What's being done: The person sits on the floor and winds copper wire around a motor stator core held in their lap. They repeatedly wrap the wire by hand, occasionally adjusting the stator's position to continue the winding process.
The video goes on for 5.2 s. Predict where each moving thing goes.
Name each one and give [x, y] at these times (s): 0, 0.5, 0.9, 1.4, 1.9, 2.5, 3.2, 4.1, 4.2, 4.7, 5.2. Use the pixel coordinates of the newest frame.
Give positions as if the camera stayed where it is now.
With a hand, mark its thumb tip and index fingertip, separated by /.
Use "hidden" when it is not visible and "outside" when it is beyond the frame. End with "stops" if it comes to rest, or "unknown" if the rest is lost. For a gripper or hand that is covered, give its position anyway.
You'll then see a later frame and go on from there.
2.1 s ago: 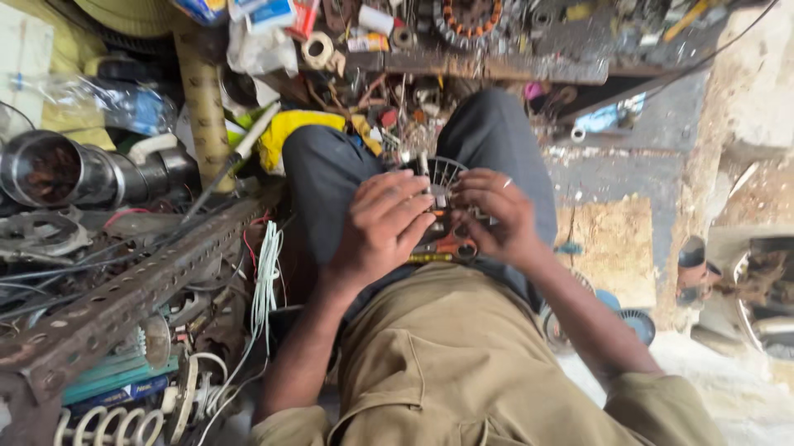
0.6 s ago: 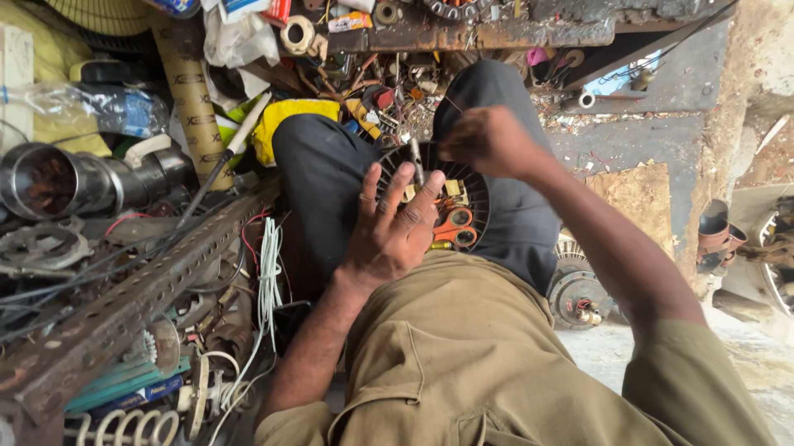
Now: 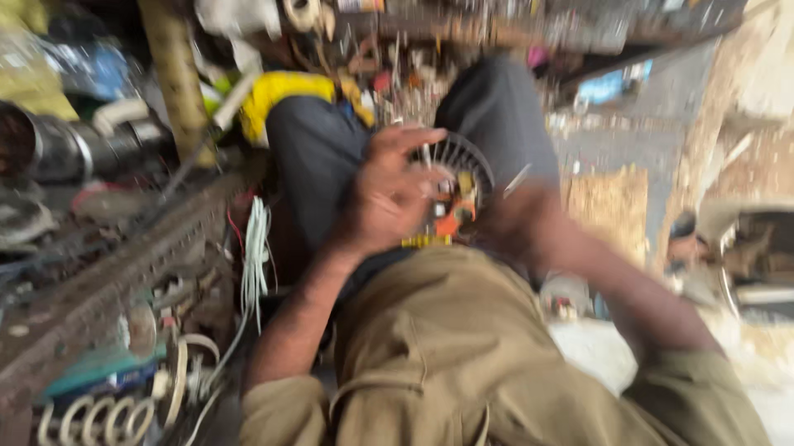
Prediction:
thin copper wire: [450, 159] [442, 201] [455, 121] [449, 118] [455, 99] [456, 107] [445, 114] [487, 165] [451, 131] [471, 145] [483, 157]
left hand: [423, 184]/[439, 177] [434, 180]/[436, 174] [439, 137]/[426, 129] [431, 156]/[434, 155] [433, 190]/[428, 189] [441, 186]/[439, 179] [430, 142]/[419, 144] [424, 187]/[427, 187] [429, 190]/[426, 187] [436, 201]/[443, 186] [431, 192]/[435, 182]
right hand: [480, 224]/[466, 211] [474, 210]/[473, 204] [453, 128]/[455, 118] [455, 125]/[458, 116] [458, 138]/[462, 131] [455, 139]/[457, 123] [447, 109]/[450, 104] [484, 171]/[492, 167] [458, 148]/[455, 134] [471, 161]/[476, 151] [484, 177]/[484, 170]

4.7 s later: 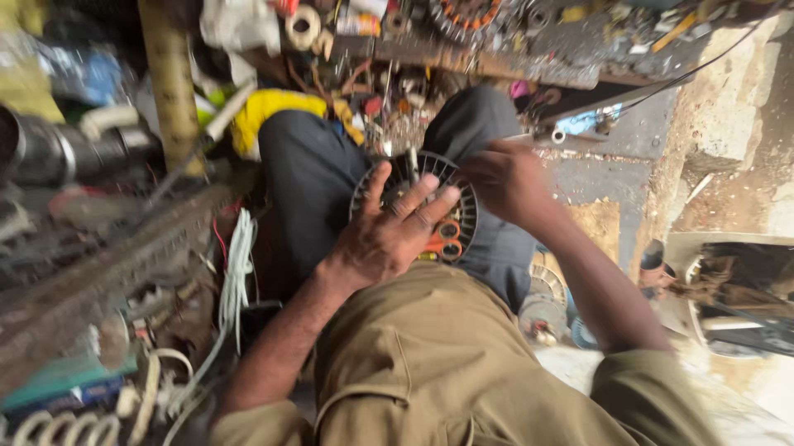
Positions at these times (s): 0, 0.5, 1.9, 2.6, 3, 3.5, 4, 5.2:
thin copper wire: [462, 171] [472, 183] [431, 147] [425, 229] [442, 143] [438, 134] [443, 125] [437, 139]
left hand: [428, 222]/[435, 208] [424, 213]/[428, 203] [437, 161]/[416, 156] [424, 173]/[421, 170] [426, 153]/[411, 150] [428, 167]/[426, 165] [427, 206]/[429, 203] [423, 165]/[421, 161]
right hand: [461, 186]/[466, 177] [473, 201]/[473, 195] [445, 155]/[440, 153] [452, 238]/[446, 235] [443, 146]/[444, 142] [440, 149]/[444, 139] [446, 164]/[446, 157] [440, 142]/[440, 136]

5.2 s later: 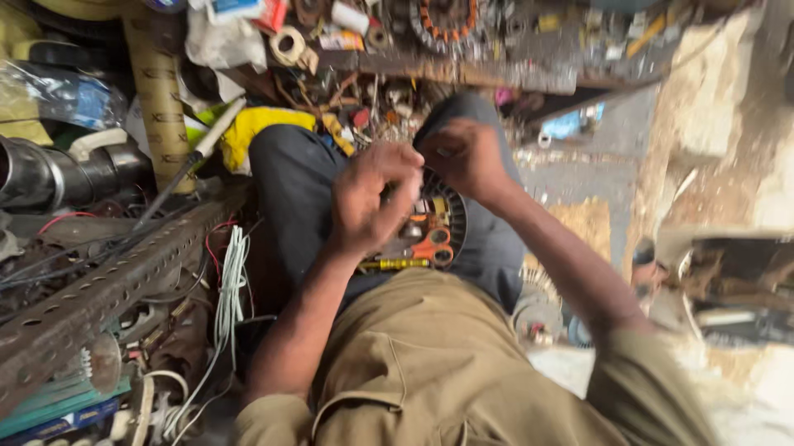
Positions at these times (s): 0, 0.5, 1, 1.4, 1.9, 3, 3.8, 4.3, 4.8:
thin copper wire: [424, 151] [432, 168] [459, 147] [432, 254] [423, 148] [428, 165] [412, 167] [417, 151] [415, 158]
left hand: [410, 179]/[409, 175] [410, 224]/[408, 218] [414, 232]/[413, 224] [400, 199]/[400, 191] [399, 187]/[404, 187] [412, 215]/[411, 208] [411, 194]/[403, 187] [418, 172]/[398, 162] [402, 187]/[401, 184]
right hand: [428, 154]/[428, 149] [443, 191]/[441, 178] [462, 202]/[463, 194] [465, 294]/[458, 284] [434, 145]/[430, 139] [442, 180]/[436, 170] [436, 195]/[434, 188] [422, 165]/[422, 160] [430, 159]/[426, 153]

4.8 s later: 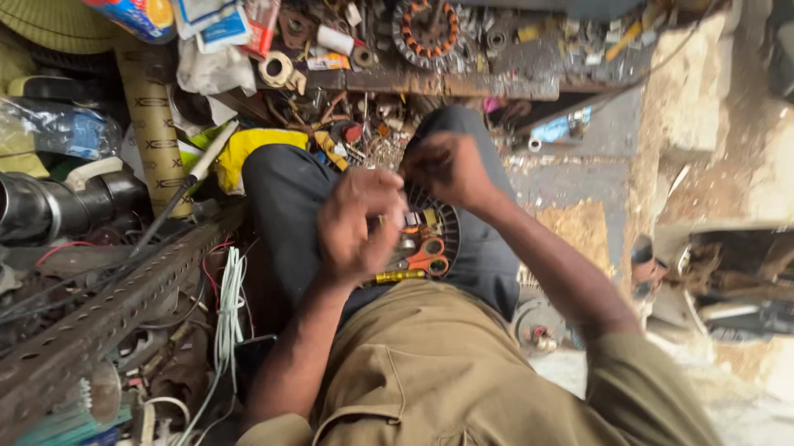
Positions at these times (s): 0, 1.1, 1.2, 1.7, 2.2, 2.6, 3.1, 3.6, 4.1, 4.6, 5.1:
thin copper wire: [407, 171] [413, 169] [412, 165] [407, 163] [408, 161] [455, 188] [434, 222] [414, 254] [403, 213] [408, 166] [414, 169]
left hand: [395, 202]/[393, 200] [406, 221]/[407, 216] [412, 185]/[399, 174] [385, 177]/[379, 174] [394, 206]/[396, 204] [396, 233]/[401, 210] [400, 216]/[409, 213] [394, 192]/[393, 187] [400, 215]/[401, 209] [413, 187]/[393, 181] [400, 180]/[386, 178]
right hand: [422, 171]/[418, 165] [425, 173]/[422, 167] [421, 175]/[416, 171] [415, 168]/[416, 164] [413, 170]/[416, 163] [447, 200]/[445, 193] [441, 237]/[446, 234] [432, 251]/[441, 243] [428, 233]/[435, 221] [424, 192]/[425, 184] [422, 167]/[422, 162]

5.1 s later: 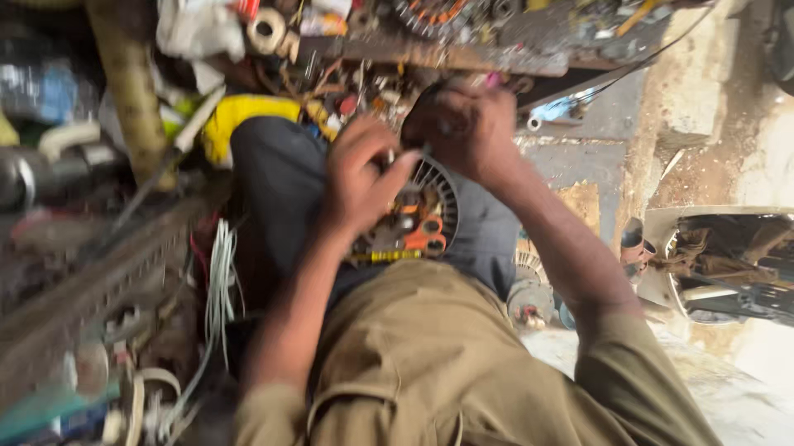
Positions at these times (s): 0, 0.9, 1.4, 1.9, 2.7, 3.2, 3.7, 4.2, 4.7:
thin copper wire: [414, 144] [453, 145] [410, 143] [430, 163] [409, 140] [408, 137] [419, 125] [438, 167] [461, 194]
left hand: [400, 155]/[386, 152] [408, 205]/[404, 181] [400, 187]/[396, 184] [404, 223]/[401, 213] [415, 164]/[395, 155] [399, 156]/[391, 156] [395, 209]/[399, 205] [406, 217]/[406, 209] [398, 203]/[391, 160]
right hand: [422, 142]/[422, 137] [441, 227]/[437, 218] [413, 146]/[414, 142] [435, 183]/[435, 173] [417, 150]/[417, 143] [418, 150]/[418, 146] [426, 163]/[430, 155] [437, 181]/[436, 176] [443, 202]/[445, 200]

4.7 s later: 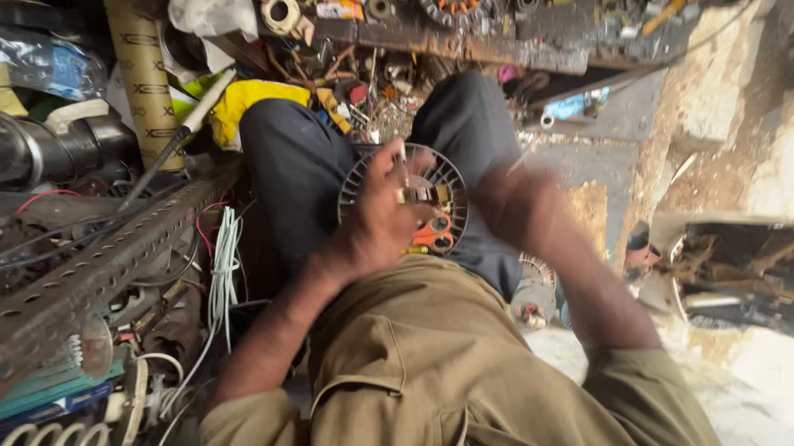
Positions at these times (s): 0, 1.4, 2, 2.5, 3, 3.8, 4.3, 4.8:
thin copper wire: [474, 192] [425, 130] [426, 133] [422, 130] [433, 118] [418, 152] [450, 132] [418, 160]
left hand: [411, 199]/[406, 154] [406, 137]/[404, 135] [420, 150]/[399, 144] [409, 167]/[411, 165] [414, 206]/[415, 205] [405, 172]/[400, 160] [414, 225]/[412, 210] [412, 178]/[416, 172]
right hand: [455, 199]/[457, 197] [428, 139]/[430, 132] [427, 147]/[429, 137] [433, 138]/[432, 131] [435, 155]/[433, 149] [422, 198]/[431, 179] [452, 195]/[450, 188] [433, 190]/[435, 182]

